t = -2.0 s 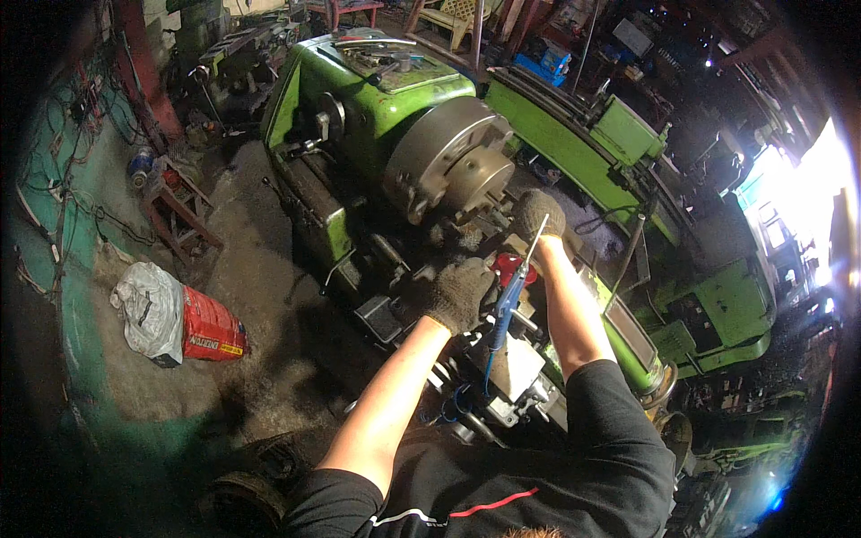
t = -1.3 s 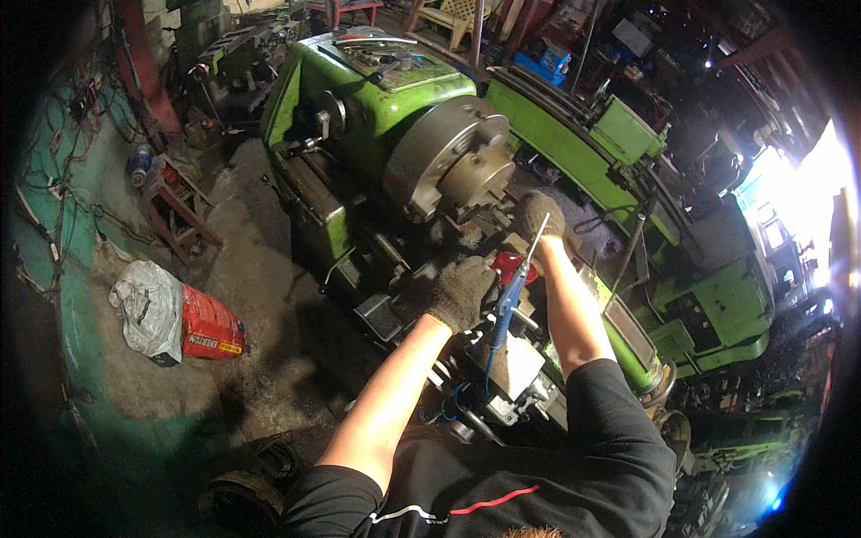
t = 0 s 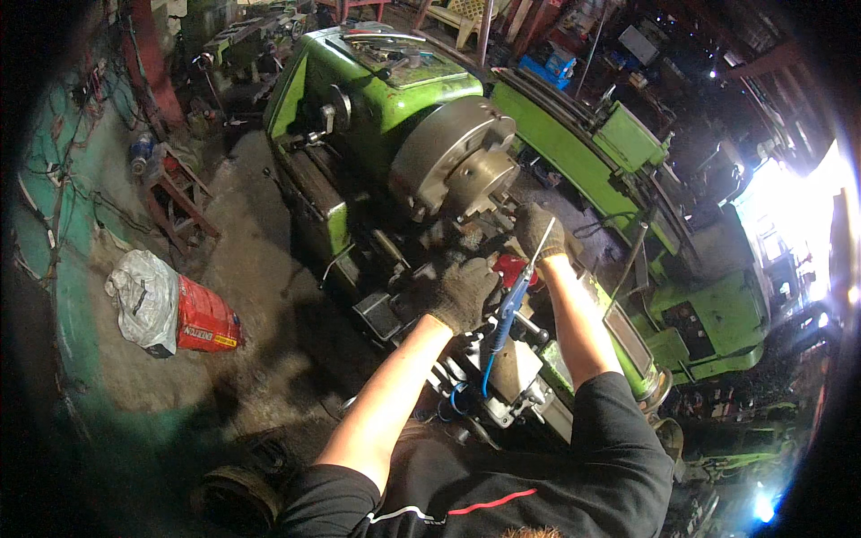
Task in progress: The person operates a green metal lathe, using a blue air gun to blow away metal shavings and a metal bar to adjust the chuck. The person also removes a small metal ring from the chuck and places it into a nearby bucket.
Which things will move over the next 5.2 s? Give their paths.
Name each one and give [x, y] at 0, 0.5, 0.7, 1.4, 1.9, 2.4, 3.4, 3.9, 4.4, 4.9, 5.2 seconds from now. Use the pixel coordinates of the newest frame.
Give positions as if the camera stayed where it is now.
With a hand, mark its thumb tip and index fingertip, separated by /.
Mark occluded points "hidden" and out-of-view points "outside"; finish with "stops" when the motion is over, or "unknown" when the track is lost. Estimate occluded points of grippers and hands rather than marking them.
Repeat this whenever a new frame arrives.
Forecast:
left hand: [489, 299]/[494, 277] [483, 299]/[486, 275] [483, 298]/[487, 274] [484, 293]/[486, 273] [487, 296]/[487, 278] [483, 296]/[489, 275] [487, 297]/[489, 277] [489, 300]/[491, 279] [490, 300]/[490, 280] [481, 296]/[487, 272] [479, 290]/[474, 277]
right hand: [517, 219]/[521, 215] [509, 211]/[518, 209] [513, 209]/[522, 208] [497, 219]/[505, 213] [510, 213]/[513, 207] [504, 219]/[510, 210] [502, 224]/[508, 220] [522, 217]/[525, 215] [531, 210]/[535, 208] [538, 263]/[540, 263] [615, 304]/[624, 297]

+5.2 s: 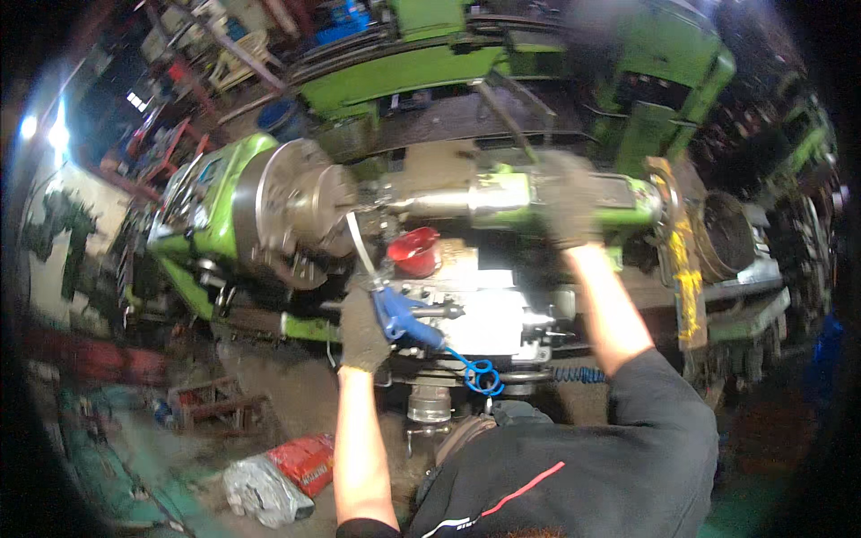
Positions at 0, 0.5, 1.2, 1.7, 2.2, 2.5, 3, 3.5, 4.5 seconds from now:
tailstock handwheel: [659, 204] [674, 199] [680, 203] [658, 206] stops
thin bent spindle control lever: [330, 355] [330, 355] [330, 355] [327, 352] [349, 342] [340, 339] [329, 341] [316, 343] [316, 343]
left hand: [397, 302]/[388, 291] [411, 312]/[399, 295] [392, 305]/[382, 299] [344, 364]/[338, 368] [349, 349]/[358, 352] [346, 347]/[353, 357] [280, 308]/[270, 293] [195, 222]/[192, 214] [278, 329]/[282, 326]
right hand: [541, 178]/[546, 160] [675, 187]/[686, 185] [675, 185]/[687, 179] [490, 260]/[495, 233] [568, 282]/[582, 271] [547, 267]/[566, 265] [520, 254]/[539, 257] [574, 312]/[567, 309] [487, 466]/[500, 473]

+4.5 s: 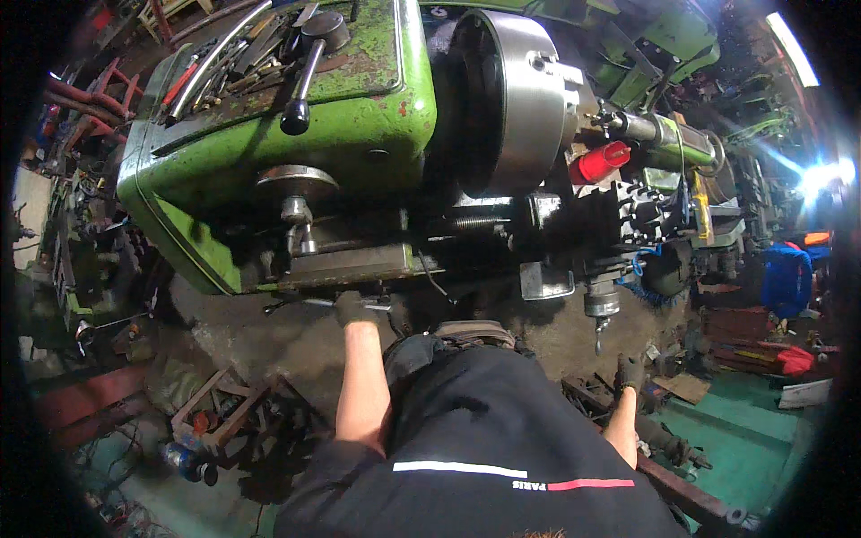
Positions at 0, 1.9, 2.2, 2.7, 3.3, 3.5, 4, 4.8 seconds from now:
long metal chuck key bar: [344, 305] [641, 160] [644, 142] [642, 144] [643, 147] [631, 147] [604, 102] [622, 93]
round steel lathe chuck: [518, 105] [521, 119] [518, 91] [518, 97] [516, 84] [522, 81] [522, 90] [529, 121]
left hand: [354, 283]/[355, 277] [541, 82]/[517, 33] [556, 100]/[534, 42] [547, 86]/[535, 31] [548, 155]/[529, 97] [558, 126]/[536, 66] [555, 63]/[542, 24] [535, 26]/[530, 23]
right hand: [622, 353]/[625, 358] [650, 192]/[651, 172] [651, 168]/[651, 148] [649, 175]/[651, 156] [648, 179]/[651, 160] [639, 174]/[640, 157] [611, 124]/[612, 109] [690, 144]/[693, 123]

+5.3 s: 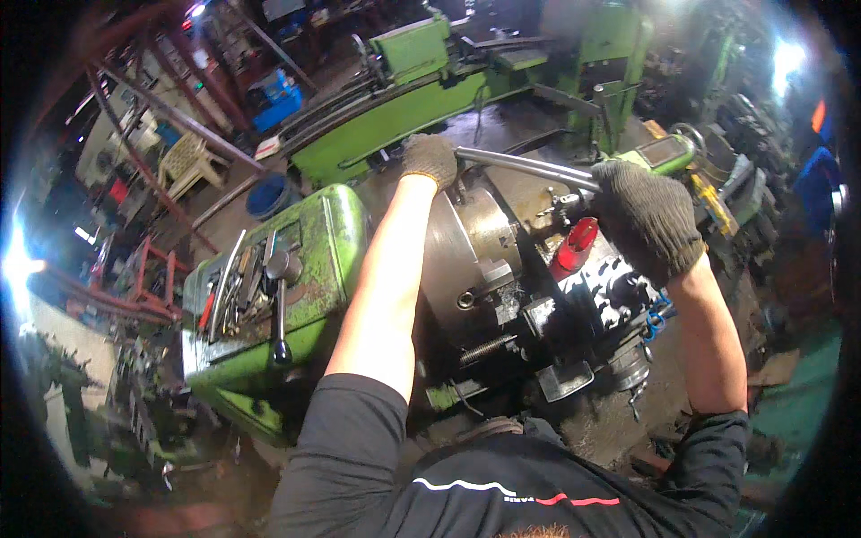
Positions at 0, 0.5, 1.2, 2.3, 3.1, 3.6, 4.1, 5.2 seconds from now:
long metal chuck key bar: [545, 169] [564, 183] [566, 156] [549, 180] [573, 189] [570, 173] [569, 178] [548, 164]
left hand: [452, 159]/[447, 157] [501, 172]/[472, 158] [497, 163]/[453, 164] [463, 165]/[446, 178] [488, 159]/[468, 166] [481, 158]/[460, 172] [478, 159]/[456, 170] [450, 154]/[428, 167]
right hand: [607, 206]/[608, 193] [610, 209]/[627, 205] [610, 158]/[615, 152] [524, 221]/[515, 228] [543, 303]/[543, 293] [549, 307]/[552, 290] [546, 318]/[541, 303] [512, 350]/[514, 329]

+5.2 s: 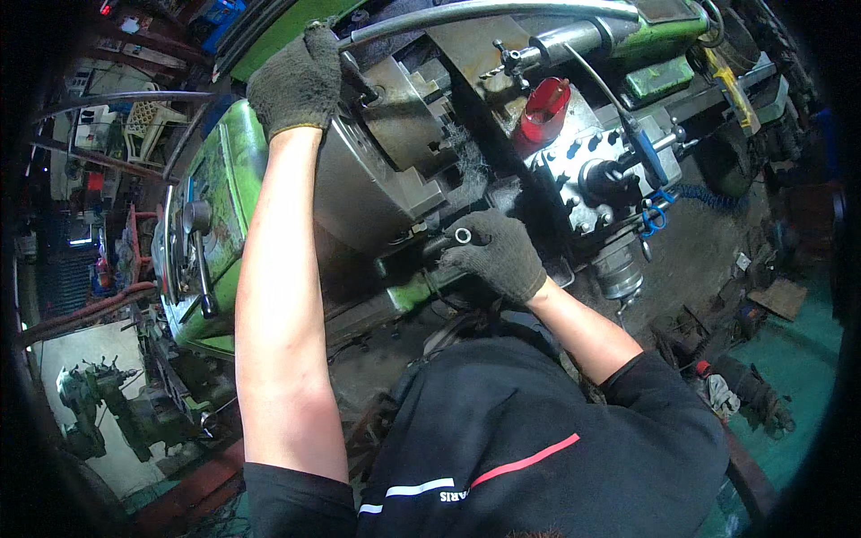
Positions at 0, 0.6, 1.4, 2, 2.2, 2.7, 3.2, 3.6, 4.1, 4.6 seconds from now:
long metal chuck key bar: [478, 9] [346, 36] [333, 37] [325, 37] [323, 38] [322, 34] [326, 42] [511, 26] [492, 30] [487, 5]
small metal ring: [463, 235] [458, 275] [471, 282] [460, 275] [459, 277] [460, 273] hidden hidden hidden hidden
left hand: [323, 30]/[312, 52] [299, 49]/[294, 45] [293, 54]/[292, 45] [287, 56]/[284, 43] [282, 61]/[280, 44] [274, 58]/[282, 35] [298, 50]/[290, 45] [336, 23]/[327, 36] [350, 18]/[340, 39] [331, 19]/[320, 35]
right hand: [448, 258]/[452, 229] [446, 301]/[425, 274] [462, 301]/[435, 282] [460, 296]/[449, 272] [461, 302]/[457, 273] [463, 298]/[465, 266] [493, 219]/[496, 192] [506, 186]/[512, 171] [515, 185]/[521, 173] [496, 197]/[503, 179]

